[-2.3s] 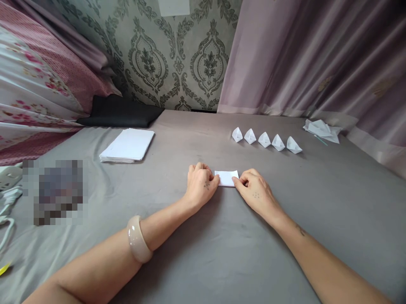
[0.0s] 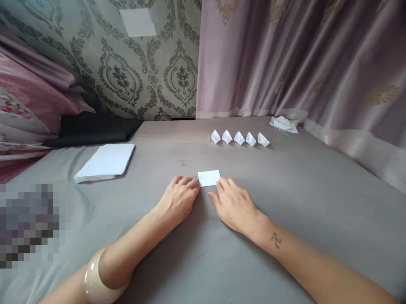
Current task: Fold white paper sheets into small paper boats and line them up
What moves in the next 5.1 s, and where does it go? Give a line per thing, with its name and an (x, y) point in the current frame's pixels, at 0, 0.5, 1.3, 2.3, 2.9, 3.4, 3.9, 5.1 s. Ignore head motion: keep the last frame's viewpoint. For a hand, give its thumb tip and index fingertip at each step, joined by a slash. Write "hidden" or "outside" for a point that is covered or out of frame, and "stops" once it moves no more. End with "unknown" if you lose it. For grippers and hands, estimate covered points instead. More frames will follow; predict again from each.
folded white paper sheet: (209, 178) (210, 177) (202, 179) (201, 176) stops
left hand: (193, 193)/(201, 190) (203, 182)/(200, 182) (193, 195)/(197, 189) (198, 184)/(198, 188) (199, 185)/(197, 190) (199, 185)/(197, 190) (199, 185)/(198, 190) (180, 181)/(190, 167)
right hand: (210, 194)/(216, 191) (217, 185)/(223, 184) (216, 187)/(209, 188) (211, 179)/(216, 187) (211, 180)/(216, 186) (211, 180)/(215, 184) (215, 182)/(206, 181) (198, 200)/(194, 187)

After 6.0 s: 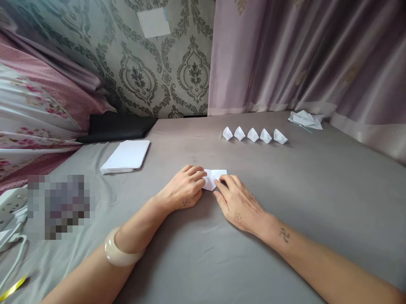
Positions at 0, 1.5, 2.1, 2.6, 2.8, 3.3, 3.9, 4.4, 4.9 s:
left hand: (201, 185)/(203, 188) (214, 186)/(211, 191) (211, 183)/(207, 188) (211, 182)/(207, 188) (211, 182)/(206, 188) (222, 215)/(219, 190) (216, 224)/(205, 192) (231, 211)/(222, 194) (234, 219)/(221, 191)
right hand: (217, 193)/(213, 185) (238, 196)/(218, 197) (235, 196)/(223, 204) (235, 197)/(220, 204) (235, 197)/(220, 204) (234, 198)/(219, 200) (234, 198)/(217, 197) (233, 196)/(218, 200) (235, 185)/(221, 189)

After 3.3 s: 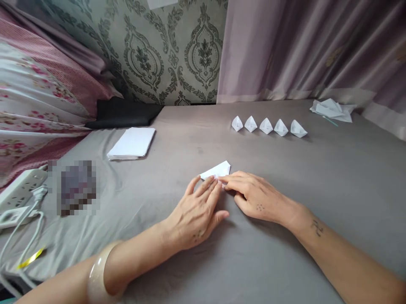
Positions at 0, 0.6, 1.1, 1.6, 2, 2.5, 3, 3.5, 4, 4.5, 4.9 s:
folded white paper sheet: (218, 171) (216, 175) (217, 172) (216, 172) (218, 173) (219, 175) (226, 181) stops
left hand: (226, 211)/(225, 184) (220, 219)/(210, 185) (236, 207)/(227, 189) (239, 216)/(227, 186) (240, 214)/(228, 189) (227, 199)/(222, 194) (220, 185)/(220, 180) (221, 188)/(221, 168) (219, 187)/(222, 168) stops
right hand: (240, 194)/(224, 194) (241, 194)/(223, 192) (240, 192)/(223, 195) (242, 181)/(226, 183) (238, 170)/(225, 164) (228, 174)/(232, 173) (248, 178)/(246, 179) (244, 182)/(242, 183) (244, 178)/(243, 179) stops

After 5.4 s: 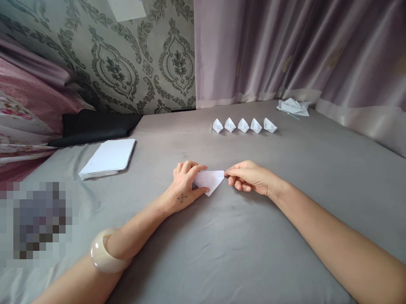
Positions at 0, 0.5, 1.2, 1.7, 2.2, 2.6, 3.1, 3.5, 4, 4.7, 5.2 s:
left hand: (206, 187)/(208, 169) (207, 188)/(208, 182) (211, 195)/(211, 193) (207, 185)/(208, 186) (207, 184)/(209, 171) (207, 184)/(210, 170) (209, 189)/(206, 194) (215, 198)/(210, 193) (195, 177)/(198, 179) (193, 179)/(198, 183) (192, 192)/(191, 193)
right hand: (225, 175)/(227, 179) (224, 175)/(226, 178) (222, 175)/(220, 168) (218, 169)/(219, 175) (217, 172)/(218, 178) (219, 176)/(222, 169) (213, 176)/(216, 179) (209, 179)/(207, 180) (210, 179)/(207, 181) (223, 179)/(214, 182) (228, 184)/(220, 187)

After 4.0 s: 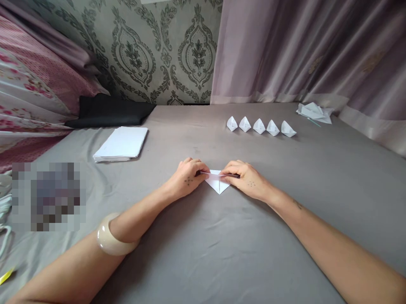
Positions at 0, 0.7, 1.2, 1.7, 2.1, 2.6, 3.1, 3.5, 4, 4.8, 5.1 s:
folded white paper sheet: (218, 181) (219, 180) (220, 180) (218, 179) (220, 180) (222, 183) (224, 179) (221, 167) (220, 171) stops
left hand: (207, 174)/(209, 176) (205, 176)/(209, 180) (203, 189)/(201, 189) (211, 190)/(203, 193) (213, 176)/(205, 174) (215, 179)/(208, 179) (218, 175)/(217, 176) (211, 171)/(212, 172) (210, 177)/(209, 179) (205, 171)/(202, 177) (206, 171)/(199, 178)
right hand: (222, 178)/(218, 180) (236, 179)/(226, 182) (241, 185)/(231, 187) (225, 190)/(220, 180) (234, 180)/(236, 185) (233, 182)/(227, 166) (237, 176)/(233, 179) (238, 169)/(233, 174) (237, 177)/(232, 181) (233, 172)/(234, 178) (232, 173)/(235, 178)

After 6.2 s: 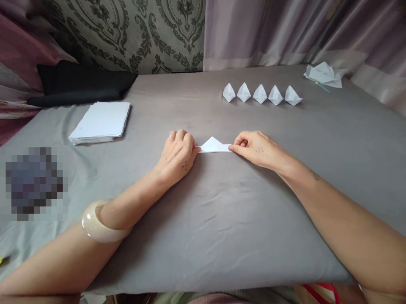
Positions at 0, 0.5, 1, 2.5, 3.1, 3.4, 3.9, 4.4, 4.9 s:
folded white paper sheet: (213, 146) (213, 144) (208, 146) (228, 137) (226, 158) (223, 155) (222, 156) (222, 153) (219, 150)
left hand: (197, 147)/(197, 147) (206, 157)/(209, 157) (176, 158)/(180, 162) (214, 146)/(213, 156) (221, 151)/(223, 156) (216, 144)/(220, 147) (215, 143)/(221, 147) (217, 145)/(225, 147) (216, 144)/(227, 144)
right hand: (230, 147)/(236, 151) (220, 156)/(213, 152) (213, 165)/(205, 151) (230, 143)/(227, 140) (222, 159)/(235, 171) (228, 150)/(229, 147) (228, 149)/(228, 147) (227, 153)/(216, 137) (226, 151)/(215, 139)

